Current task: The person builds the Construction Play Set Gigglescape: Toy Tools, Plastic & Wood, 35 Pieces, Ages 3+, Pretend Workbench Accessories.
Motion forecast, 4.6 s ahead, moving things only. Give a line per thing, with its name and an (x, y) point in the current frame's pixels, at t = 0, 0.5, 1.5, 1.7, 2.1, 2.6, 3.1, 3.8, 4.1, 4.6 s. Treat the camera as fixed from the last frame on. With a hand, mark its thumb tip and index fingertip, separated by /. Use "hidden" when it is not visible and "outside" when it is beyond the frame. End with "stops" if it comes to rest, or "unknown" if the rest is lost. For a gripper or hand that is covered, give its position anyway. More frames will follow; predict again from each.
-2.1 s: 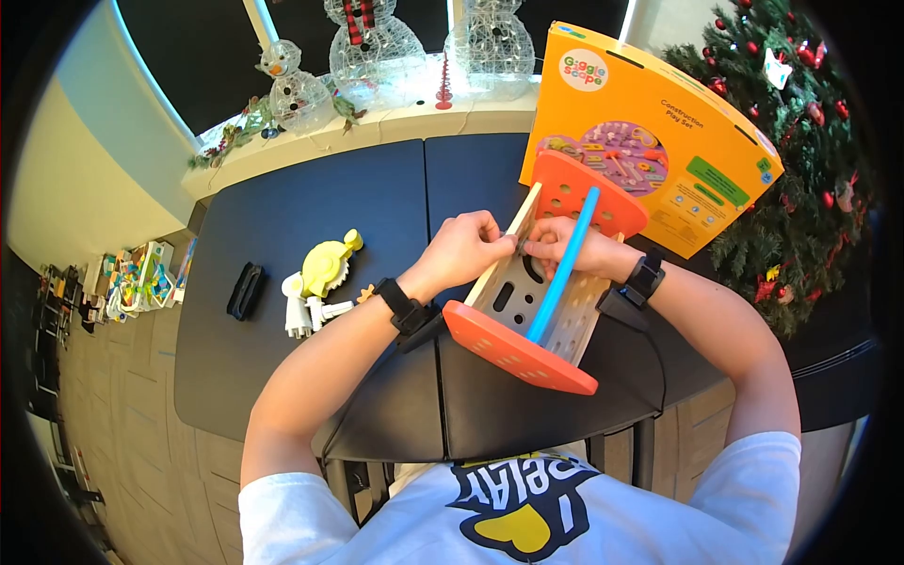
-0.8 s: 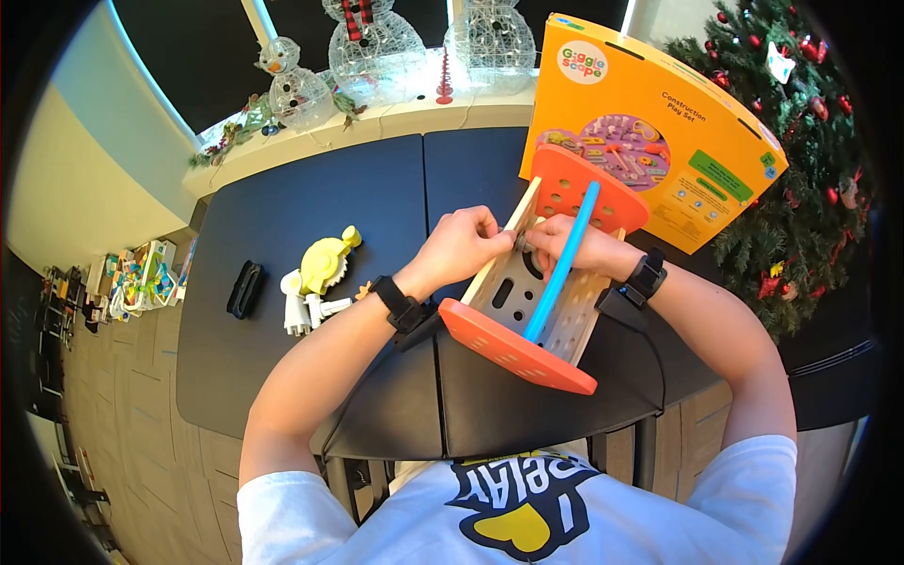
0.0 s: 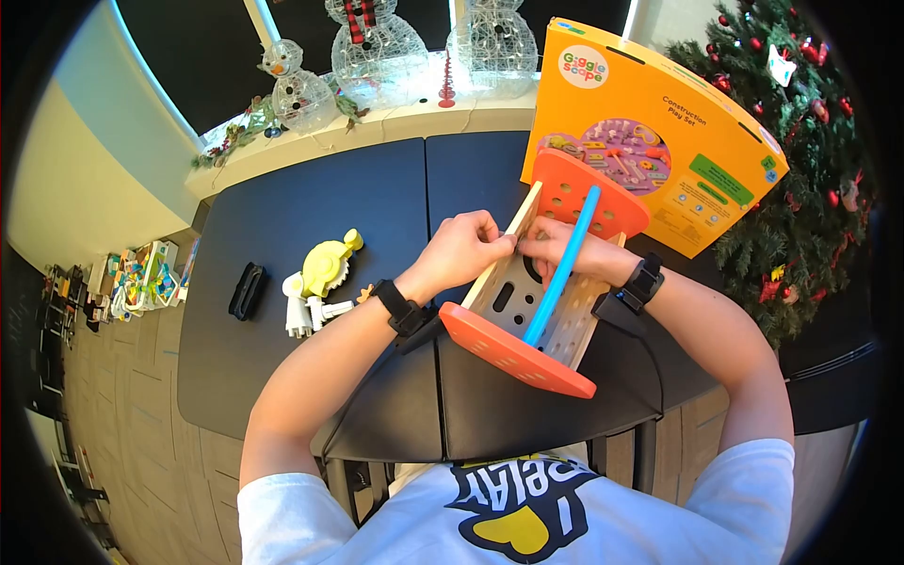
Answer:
wooden toy toolbox workbench with red ends: (542, 281) (543, 280) (544, 279) (544, 279) (543, 279) (517, 289) (507, 275) (504, 222) (506, 226) (503, 233)
gray toy bolt: hidden hidden (532, 249) (532, 249) (534, 250) (528, 258) (529, 241) (548, 195) (550, 226) (543, 271)
left hand: (512, 241)/(488, 247) (513, 241)/(488, 247) (500, 237)/(484, 251) (476, 238)/(466, 254) (448, 288)/(443, 312) (380, 248)/(413, 270) (379, 241)/(417, 266) (404, 285)/(389, 200) (418, 305)/(400, 232) (376, 296)/(379, 278)
right hand: (522, 236)/(527, 251) (521, 242)/(527, 254) (560, 269)/(552, 256) (590, 266)/(576, 258) (617, 196)/(609, 186) (631, 216)/(606, 243) (629, 207)/(589, 230) (624, 242)/(603, 187) (603, 268)/(611, 190) (601, 285)/(603, 209)

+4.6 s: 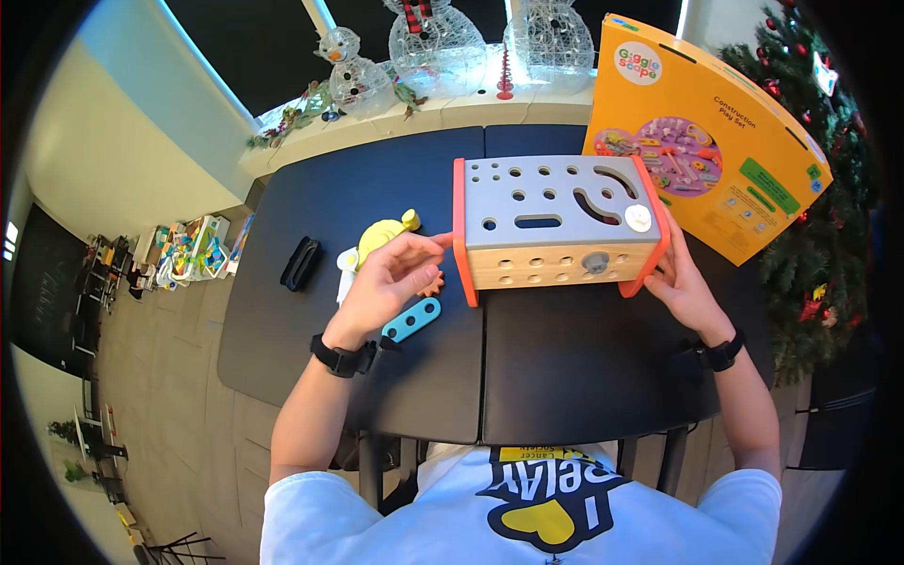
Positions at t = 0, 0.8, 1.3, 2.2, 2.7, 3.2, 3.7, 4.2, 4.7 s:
orange toy gear: (432, 284) (423, 280) (421, 276) (418, 267) (424, 273) (486, 301) (538, 297) (543, 282) (551, 275)
white toy bolt: hidden (385, 280) (362, 282) (383, 285) (411, 288) (486, 289) (539, 289) (538, 286) (543, 280)
left hand: (431, 273)/(436, 255) (371, 287)/(372, 278) (359, 289)/(356, 273) (384, 298)/(375, 277) (425, 302)/(405, 273) (489, 317)/(481, 277) (528, 321)/(545, 234) (539, 300)/(550, 227) (546, 291)/(561, 221)
right hand: (650, 282)/(655, 205) (443, 333)/(423, 294) (424, 299)/(425, 274) (408, 281)/(408, 253) (441, 292)/(426, 258) (487, 330)/(488, 283) (538, 311)/(541, 285) (539, 291)/(538, 272) (547, 283)/(534, 263)

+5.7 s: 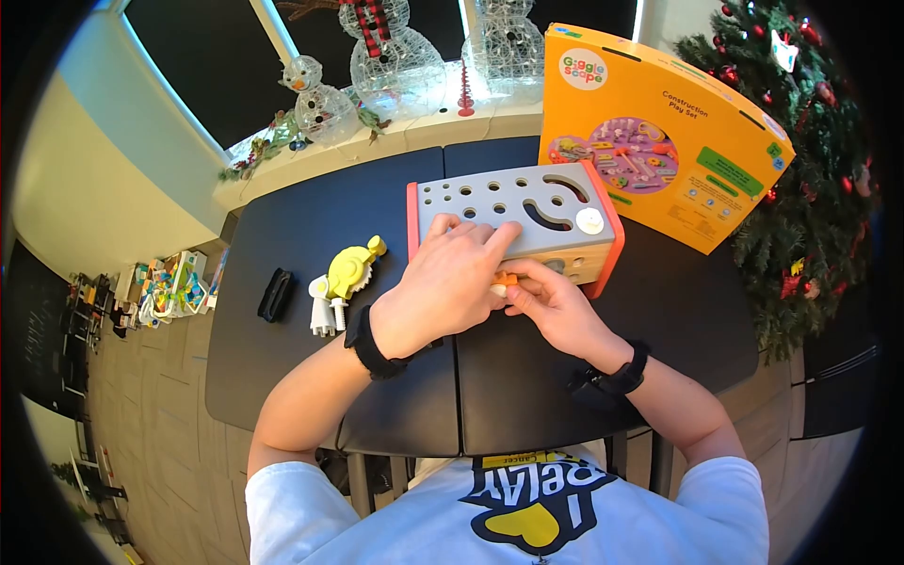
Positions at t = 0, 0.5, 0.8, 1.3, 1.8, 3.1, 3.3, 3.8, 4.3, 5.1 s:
wooden toy toolbox workbench with red ends: (513, 229) (513, 230) (511, 230) (505, 234) (502, 232) (484, 235) (484, 235) (482, 238) (495, 240) (506, 245)
orange toy gear: (506, 280) (503, 282) (502, 279) (472, 286) stops
white toy bolt: (499, 288) (498, 289) (496, 287) (474, 297) stops
yellow toy circular saw: (349, 271) (349, 271) (349, 271) (349, 271) (348, 270) (371, 173) (383, 173) (376, 186) (396, 196) (396, 196)
white toy bolt: (338, 314) (338, 314) (338, 314) (338, 314) (338, 314) (338, 314) (338, 314) (338, 314) (338, 314) (320, 330)
left hand: (499, 294)/(512, 235) (496, 296)/(510, 235) (488, 292)/(509, 232) (421, 253)/(411, 218) (340, 301)/(320, 276) (394, 186)/(381, 138) (401, 190)/(386, 148) (396, 183)/(378, 162) (359, 252)/(353, 221) (331, 315)/(319, 303)
right hand: (509, 289)/(493, 270) (512, 292)/(504, 274) (510, 300)/(511, 267) (580, 248)/(577, 211) (569, 264)/(561, 198) (553, 259)/(540, 199) (553, 258)/(540, 199) (555, 254)/(537, 198) (572, 250)/(549, 197) (588, 249)/(567, 194)

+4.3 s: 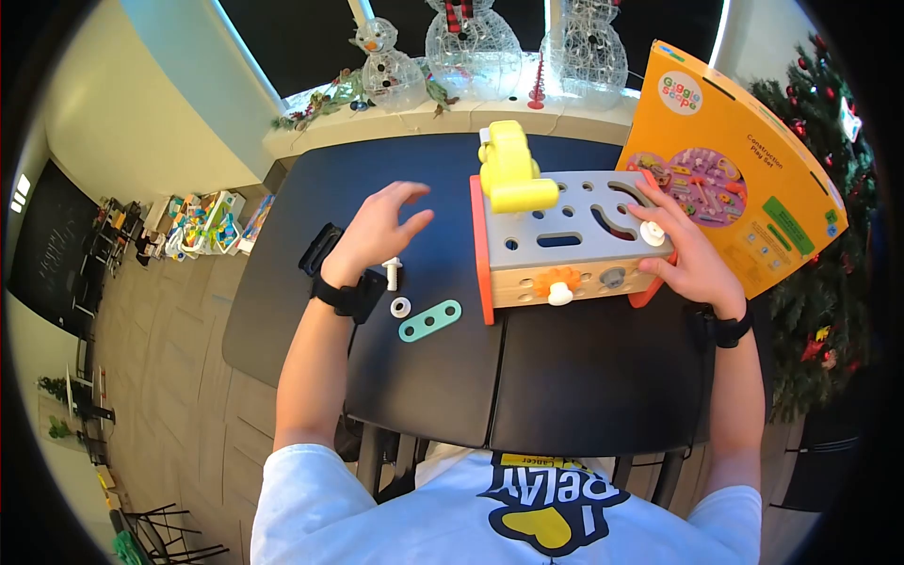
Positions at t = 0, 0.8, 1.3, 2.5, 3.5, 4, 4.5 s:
wooden toy toolbox workbench with red ends: (571, 240) (578, 247) (575, 241) (578, 247) (572, 231) (567, 248) (563, 261)
orange toy gear: (558, 284) (558, 284) (558, 284) (558, 284) (553, 201) (542, 197) (542, 211)
yellow toy circular saw: (510, 167) (510, 167) (510, 167) (510, 167) (502, 108) (503, 143) (501, 160)
white toy bolt: (391, 273) (370, 295) (443, 219) (490, 213) (471, 217) (485, 237) (501, 260)
left hand: (429, 222)/(427, 190) (379, 281)/(368, 266) (460, 206)/(448, 200) (486, 214)/(488, 203) (470, 216)/(476, 214) (472, 241)/(476, 242) (463, 258)/(461, 259)
right hand: (643, 267)/(633, 210) (657, 269)/(649, 211) (652, 269)/(651, 210) (580, 331)/(549, 263) (578, 252)/(517, 171) (568, 252)/(511, 184) (559, 254)/(511, 194)

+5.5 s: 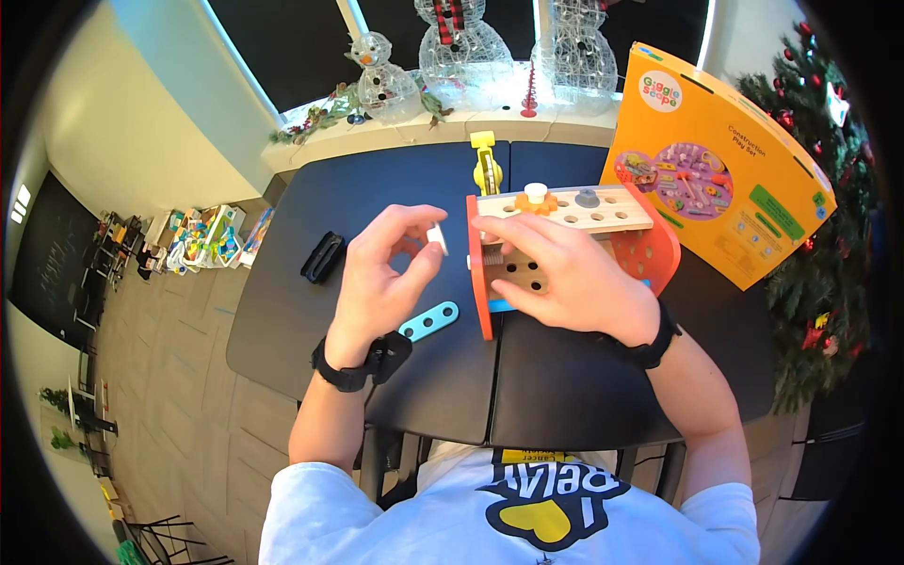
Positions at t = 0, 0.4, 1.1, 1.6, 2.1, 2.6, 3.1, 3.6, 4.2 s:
white toy ring nut: (438, 239) (503, 227) (514, 267) (507, 257) stops
left hand: (437, 250)/(437, 220) (500, 252)/(490, 224) (458, 250)/(455, 244) (468, 258)/(468, 256) stops
right hand: (504, 282)/(484, 222) (514, 244)/(511, 200) (516, 276)/(513, 260) (508, 266)/(509, 248) (509, 263)/(502, 248) (513, 258)/(505, 247) (511, 256)/(505, 249) (513, 263)/(505, 251) (514, 265)/(504, 252)

